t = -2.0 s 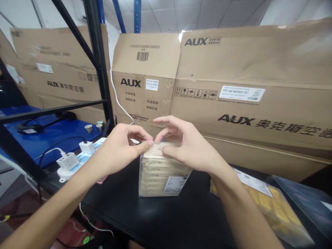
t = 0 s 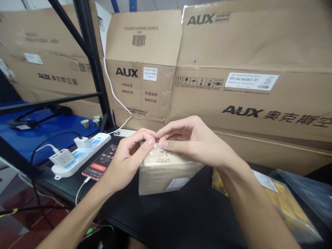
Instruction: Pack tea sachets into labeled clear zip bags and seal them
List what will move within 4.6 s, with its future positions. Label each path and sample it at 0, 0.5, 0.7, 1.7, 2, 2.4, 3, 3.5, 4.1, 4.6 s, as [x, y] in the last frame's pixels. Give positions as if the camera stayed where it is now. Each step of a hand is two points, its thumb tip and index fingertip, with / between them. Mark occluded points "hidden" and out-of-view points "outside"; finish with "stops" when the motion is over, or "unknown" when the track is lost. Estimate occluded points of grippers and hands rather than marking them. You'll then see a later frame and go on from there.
clear labeled bag for cream sachets: [167, 170] [170, 172] [169, 171] [266, 191] [255, 185] [169, 148] [138, 139] [147, 142] [157, 142] [157, 142]
clear labeled bag for yellow sachets: [272, 202] [272, 202] [272, 202] [263, 212] [248, 202] [167, 161] [163, 156] stops
clear labeled bag for blue sachets: [309, 196] [309, 196] [309, 196] [309, 196] [309, 196] [309, 196] outside [265, 199] [250, 205] [170, 120]
bunch of blue tea sachets: [310, 198] [310, 198] [310, 198] [310, 198] [310, 198] [310, 198] outside [262, 201] [249, 207] [170, 122]
bunch of cream tea sachets: [165, 172] [168, 174] [168, 173] [264, 190] [252, 184] [168, 148] [138, 140] [148, 143] [157, 142] [157, 142]
bunch of yellow tea sachets: [275, 205] [275, 205] [275, 205] [262, 215] [248, 205] [167, 162] [164, 157] stops
left hand: [156, 137]/[157, 151] [156, 139]/[158, 143] [155, 139]/[157, 139] [148, 182]/[151, 183] [150, 183]/[151, 183] [150, 181]/[153, 170] [148, 171]/[147, 150] [164, 170]/[166, 148] [217, 183]/[203, 171] [154, 124]/[142, 119]
right hand: [160, 147]/[153, 141] [163, 147]/[157, 142] [163, 144]/[159, 140] [294, 189]/[293, 197] [275, 183]/[272, 192] [187, 142]/[186, 150] [323, 212]/outside [243, 202]/[245, 188] [262, 213]/[249, 192] [181, 141]/[173, 129]

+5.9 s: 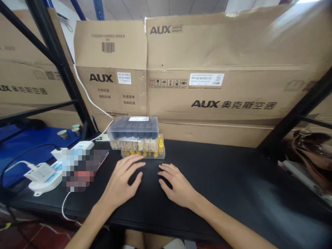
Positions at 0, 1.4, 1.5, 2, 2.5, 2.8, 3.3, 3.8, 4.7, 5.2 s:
clear labeled bag for blue sachets: [135, 127] [196, 119] [194, 119] [191, 121] [190, 125] [186, 128] [191, 116] [191, 96] [193, 89] [195, 60]
bunch of blue tea sachets: [135, 128] [195, 121] [194, 121] [190, 123] [188, 129] [185, 134] [192, 135] [190, 135] [192, 138] [193, 136]
left hand: [138, 171]/[145, 165] [195, 105]/[184, 100] [191, 106]/[181, 100] [186, 109]/[179, 103] [185, 115]/[184, 103] [180, 119]/[183, 107] [187, 99]/[187, 88] [185, 75]/[189, 66] [191, 68]/[188, 55] [191, 33]/[182, 26]
right hand: [161, 180]/[155, 175] [204, 136]/[200, 136] [203, 137]/[198, 137] [199, 138]/[196, 138] [192, 144]/[192, 145] [192, 148]/[194, 149] [188, 152]/[190, 146] [185, 153]/[186, 146] stops

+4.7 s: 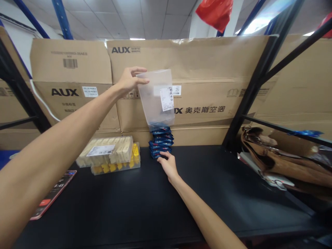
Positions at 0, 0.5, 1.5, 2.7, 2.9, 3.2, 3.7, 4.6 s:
clear labeled bag for cream sachets: [105, 151] [105, 151] [105, 151] [100, 154] [100, 153] [100, 154] [116, 171] [120, 146]
clear labeled bag for blue sachets: [157, 99] [153, 75] [233, 160] [227, 154] [217, 155] [208, 154] [213, 156] [213, 156]
bunch of blue tea sachets: [161, 142] [162, 141] [179, 150] stops
bunch of cream tea sachets: [106, 151] [106, 151] [106, 151] [101, 155] [101, 154] [102, 154] [119, 170] [123, 146]
left hand: [149, 82]/[147, 71] [141, 55]/[134, 49] [123, 169]/[128, 160] [105, 167]/[113, 153] [105, 167]/[114, 153] [101, 168]/[105, 154] [111, 192]/[119, 194] [112, 157]/[107, 150]
right hand: [158, 159]/[158, 152] [158, 159]/[158, 152] [236, 171]/[241, 179] [221, 160]/[253, 163] [215, 159]/[235, 165] [217, 160]/[227, 168] [166, 180]/[157, 171] [139, 151]/[141, 150]

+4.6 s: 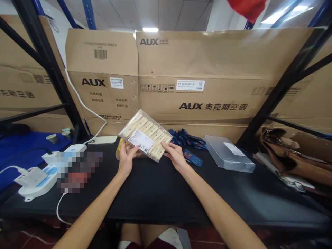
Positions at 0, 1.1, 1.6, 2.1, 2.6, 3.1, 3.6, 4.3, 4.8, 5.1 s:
clear labeled bag for cream sachets: [145, 136] [150, 139] [167, 136] [178, 137] [181, 127] [182, 99] [185, 94] [167, 89] [177, 128] [230, 141]
bunch of cream tea sachets: [146, 136] [150, 139] [167, 136] [177, 139] [179, 142] [180, 145] stops
left hand: [139, 144]/[132, 138] [140, 145]/[134, 137] [156, 138]/[151, 130] [172, 118]/[168, 121] [177, 105]/[169, 102] [177, 77]/[168, 77] [180, 75]/[169, 76] [151, 73]/[145, 80] [153, 111]/[155, 117] [161, 153]/[156, 138]
right hand: [161, 142]/[161, 142] [182, 153]/[188, 161] [197, 148]/[183, 154] [185, 158]/[187, 157] [182, 167]/[182, 157] [173, 174]/[169, 170] [173, 174]/[170, 173] [173, 173]/[170, 172] [203, 154]/[193, 149] [245, 152]/[244, 151]

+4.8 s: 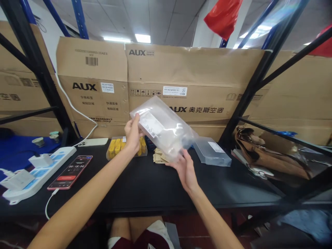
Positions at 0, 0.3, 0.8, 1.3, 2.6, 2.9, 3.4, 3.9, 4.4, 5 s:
clear labeled bag for cream sachets: [163, 128] [208, 139] [211, 147] stops
clear labeled bag for yellow sachets: [124, 147] [124, 147] [122, 148] [126, 156] [105, 142] [106, 143] [130, 128] [135, 122] [133, 100] [135, 92]
bunch of yellow tea sachets: [123, 148] [123, 148] [121, 149] [122, 157] [99, 145] [101, 145] [128, 130] [138, 134] [126, 144] [126, 144]
left hand: [140, 113]/[143, 118] [148, 151]/[145, 138] [127, 156]/[127, 146] [132, 170]/[135, 155] [111, 158]/[110, 159] [111, 158]/[111, 155] [127, 131]/[122, 127] [131, 119]/[128, 116] [129, 103]/[126, 99] [134, 97]/[129, 93]
right hand: [182, 149]/[177, 146] [216, 146]/[216, 146] [217, 160]/[221, 162] [138, 146]/[142, 148] [127, 154]/[132, 146] [127, 154]/[137, 151] [136, 147]/[141, 146] [135, 153]/[135, 152] [127, 158]/[127, 157] [124, 160]/[127, 160]

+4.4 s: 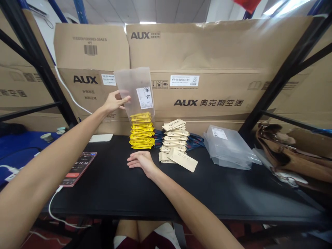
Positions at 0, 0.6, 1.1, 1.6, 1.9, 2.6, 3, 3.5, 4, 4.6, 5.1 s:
clear labeled bag for yellow sachets: [136, 94] [138, 84] [124, 89] [218, 128] [237, 140] [236, 139] [236, 139] [236, 139] [236, 139] [240, 137] [133, 182]
left hand: [131, 97]/[128, 93] [136, 90]/[132, 86] [114, 91]/[117, 99] [117, 157]/[114, 153] [105, 139]/[104, 133] [105, 136]/[105, 133] [123, 154]/[128, 155] [128, 196]/[135, 181] [128, 196]/[134, 180] [129, 194]/[135, 180] [107, 178]/[116, 165]
right hand: [130, 157]/[131, 156] [128, 159]/[130, 159] [136, 144]/[139, 137] [224, 142]/[225, 143] [242, 142]/[243, 146] [191, 177]/[190, 181] [164, 180]/[165, 187] [157, 189]/[153, 178] [163, 182]/[157, 178] [230, 145]/[231, 136] [167, 211]/[145, 207]

